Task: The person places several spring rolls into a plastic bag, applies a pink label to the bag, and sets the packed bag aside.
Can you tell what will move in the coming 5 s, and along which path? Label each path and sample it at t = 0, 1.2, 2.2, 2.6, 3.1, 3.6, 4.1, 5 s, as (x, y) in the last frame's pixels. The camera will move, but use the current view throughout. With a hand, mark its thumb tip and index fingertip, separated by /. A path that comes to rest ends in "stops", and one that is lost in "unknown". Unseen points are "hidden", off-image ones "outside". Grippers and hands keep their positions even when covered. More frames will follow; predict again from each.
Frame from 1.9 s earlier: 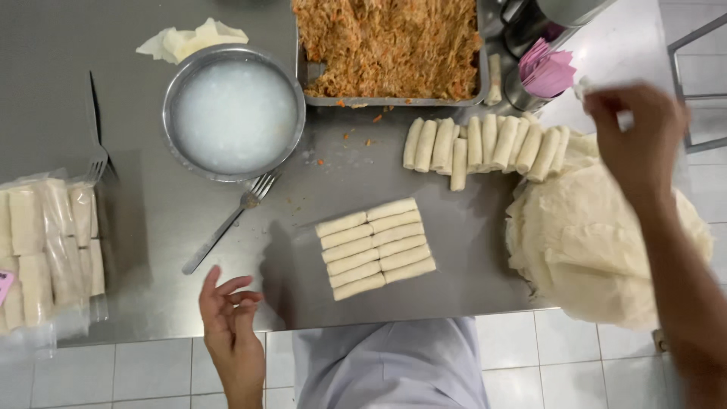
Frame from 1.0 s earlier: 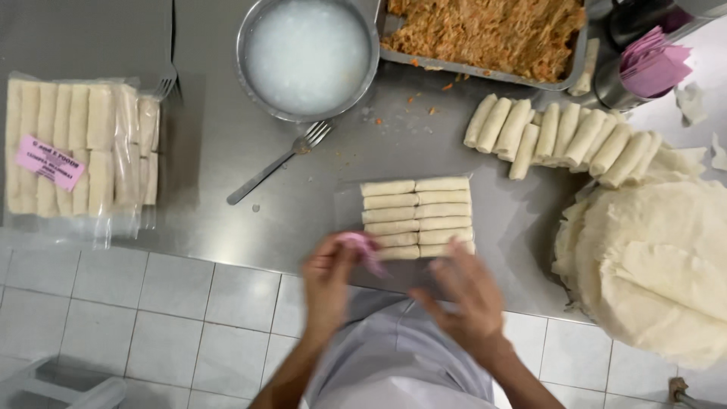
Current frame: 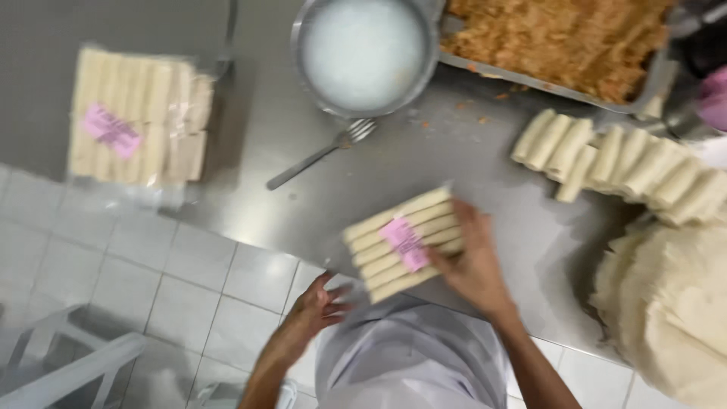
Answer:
clear bag packed with spring rolls: (403, 244) (244, 151) stops
pink paper label: (404, 244) (237, 146) stops
pair of spring rolls: hidden (599, 130) (498, 260) stops
spring roll: hidden hidden (570, 138) (576, 139) (536, 179) (521, 176) (530, 232) (505, 239)
spring roll: hidden hidden (583, 142) (586, 139) (541, 168) (519, 153) (526, 166) (536, 177)
left hand: (320, 286)/(332, 280) (521, 145)/(507, 148) (503, 258)/(512, 261) (567, 162)/(566, 143) (521, 177)/(532, 163) (508, 170)/(513, 163) (516, 185)/(509, 169) (522, 194)/(521, 182)
right hand: (424, 250)/(444, 203) (593, 141)/(601, 126) (500, 276)/(508, 269) (502, 279)/(520, 257) stops

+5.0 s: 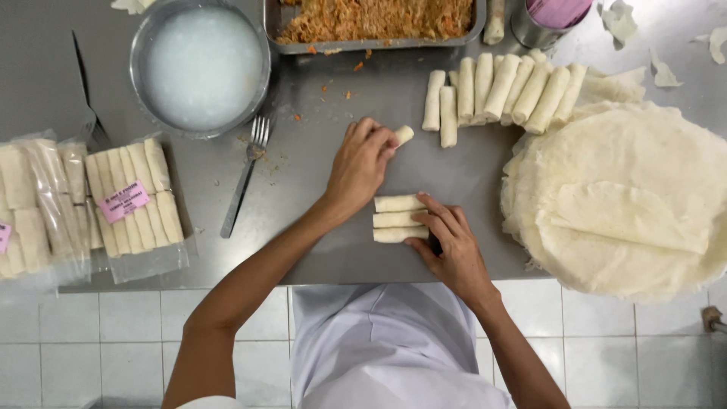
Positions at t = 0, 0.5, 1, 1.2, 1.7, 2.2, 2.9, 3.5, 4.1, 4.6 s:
clear plastic bag: hidden hidden hidden hidden hidden hidden (557, 224) (524, 168) (337, 141) (376, 200)
pair of spring rolls: (401, 227) (401, 228) (401, 229) (399, 228) (368, 224) (368, 224) (322, 265) stops
spring roll: (400, 203) (405, 205) (409, 205) (409, 199) (368, 206) (368, 204) hidden hidden hidden hidden
spring roll: (399, 137) (412, 187) (416, 191) (411, 184) (366, 194) (361, 191) hidden hidden hidden hidden
left hand: (398, 157)/(393, 145) (407, 191)/(417, 183) (407, 209)/(422, 192) (403, 204)/(418, 186) (373, 242)/(371, 191) (382, 250)/(360, 189) (417, 222)/(420, 190) (364, 170)/(364, 148) (395, 198)/(365, 203) (400, 185)/(379, 185)
right hand: (408, 239)/(416, 220) (410, 239)/(416, 219) (408, 239)/(414, 219) (408, 238)/(413, 219) (367, 237)/(379, 184) outside outside (658, 115)/(656, 129) (409, 204)/(452, 190) (402, 206)/(441, 202)

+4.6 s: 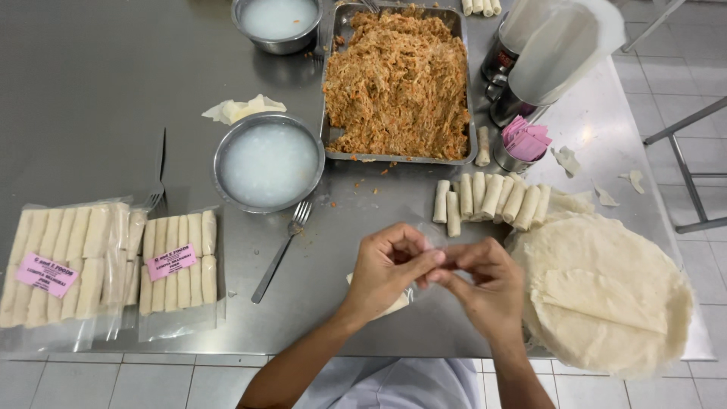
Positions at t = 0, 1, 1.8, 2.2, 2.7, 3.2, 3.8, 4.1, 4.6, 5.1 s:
clear plastic bag: (418, 267) (469, 263) (555, 225) (526, 237) (482, 261) (449, 231) (366, 277) (358, 294) (368, 282) (368, 286)
pair of spring rolls: (392, 304) (394, 295) (398, 304) (430, 268) (438, 296) (432, 254) (386, 235) (375, 272) (387, 260) (388, 261)
spring roll: hidden hidden hidden hidden hidden hidden (364, 224) (360, 271) (372, 256) (371, 259)
spring roll: hidden hidden hidden hidden hidden hidden (355, 220) (350, 266) (362, 252) (360, 257)
left hand: (440, 255)/(424, 254) (399, 307)/(390, 269) (396, 316)/(383, 277) (434, 270)/(440, 241) (421, 300)/(438, 283) (422, 273)/(423, 231) (396, 245)/(344, 211) (364, 303)/(341, 259) (383, 289)/(355, 250) (388, 294)/(387, 279)
right hand: (435, 274)/(466, 272) (530, 238)/(520, 221) (562, 257)/(544, 210) (456, 276)/(441, 227) (421, 334)/(425, 344) (404, 322)/(414, 346) (380, 359)/(390, 358) (378, 340)/(398, 265) (391, 347)/(392, 348) (386, 339)/(393, 344)

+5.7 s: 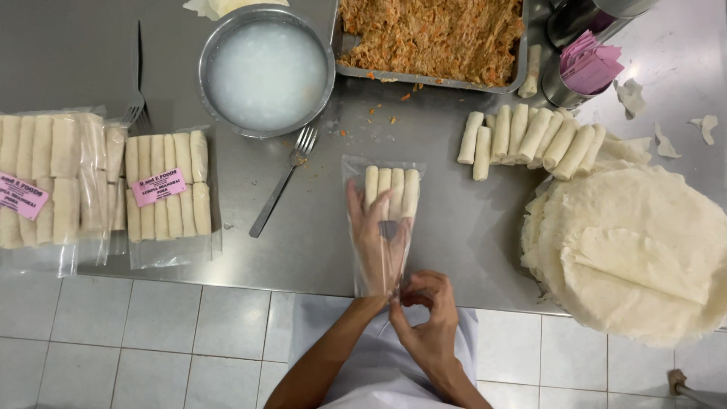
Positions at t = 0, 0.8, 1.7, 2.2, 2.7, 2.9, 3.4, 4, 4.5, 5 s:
pair of spring rolls: hidden hidden (459, 241) (469, 249) (416, 192) (274, 77) (243, 135) (343, 242) (342, 237) (359, 210)
left hand: (407, 219)/(394, 194) (382, 264)/(391, 218) (460, 237)/(473, 222) (464, 251)/(469, 245) (415, 200)/(415, 179) (285, 102)/(268, 87) (240, 139)/(225, 118) (348, 245)/(305, 234) (324, 266)/(322, 263) (343, 286)/(348, 284)
right hand: (394, 297)/(410, 282) (456, 260)/(464, 241) (457, 270)/(459, 256) (474, 260)/(481, 256) (447, 219)/(470, 182) (440, 172)/(439, 172) (385, 290)/(410, 265) (374, 295)/(375, 299) (343, 307)/(342, 270) (353, 254)/(360, 248)

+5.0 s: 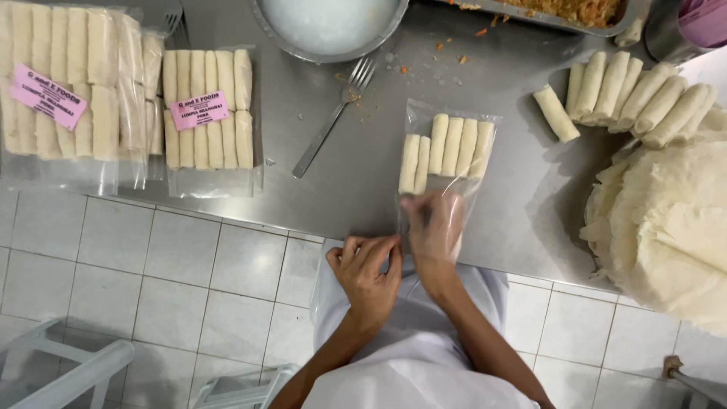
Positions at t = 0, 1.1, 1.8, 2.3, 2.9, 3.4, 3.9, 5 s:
pair of spring rolls: (415, 164) (425, 138) stops
spring roll: hidden hidden (508, 237) (519, 227) (523, 227) (529, 226) (530, 229) (520, 230)
spring roll: hidden hidden (539, 200) (526, 213) (530, 215) (531, 213) (533, 214) (523, 216)
spring roll: hidden hidden hidden (606, 88) (538, 201) (537, 199) (537, 200) (533, 204)
spring roll: hidden hidden hidden hidden (589, 93) (590, 94) (546, 159) (555, 188)
left hand: (392, 242)/(401, 240) (512, 215)/(510, 227) (534, 196)/(531, 195) (587, 124)/(601, 120) (537, 203)/(544, 198) (563, 106)/(568, 109) (527, 159)/(528, 152) (538, 186)/(548, 191)
right hand: (402, 210)/(411, 205) (548, 127)/(568, 122) (519, 241)/(523, 235) (526, 236)/(536, 231) (530, 233)/(546, 216) (531, 234)/(547, 219) (531, 232)/(547, 217) (524, 235)/(540, 219)

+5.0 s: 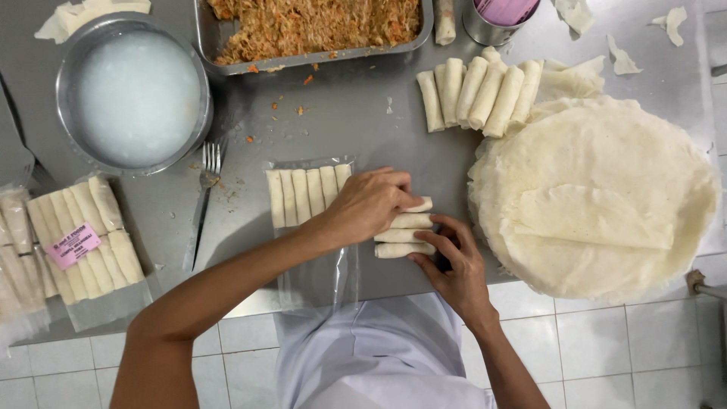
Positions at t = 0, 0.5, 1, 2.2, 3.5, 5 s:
spring roll: (403, 250) (399, 264) (408, 248) (304, 382) hidden (344, 279)
spring roll: (402, 235) (412, 235) (411, 235) (299, 370) hidden (329, 237)
spring roll: (408, 220) (413, 223) (414, 223) (295, 357) hidden (317, 243)
spring roll: (412, 204) (412, 208) (412, 209) (290, 347) hidden (303, 245)
pair of spring rolls: hidden hidden hidden hidden (508, 86) (414, 242)
left hand: (399, 206)/(412, 207) (408, 238)/(424, 207) (414, 260)/(426, 208) (299, 384)/(255, 311) (356, 266)/(348, 265) (408, 236)/(416, 234)
right hand: (411, 252)/(417, 234) (412, 269)/(420, 262) (415, 251)/(426, 247) (331, 310)/(328, 315) (458, 125)/(490, 107) (425, 254)/(431, 245)

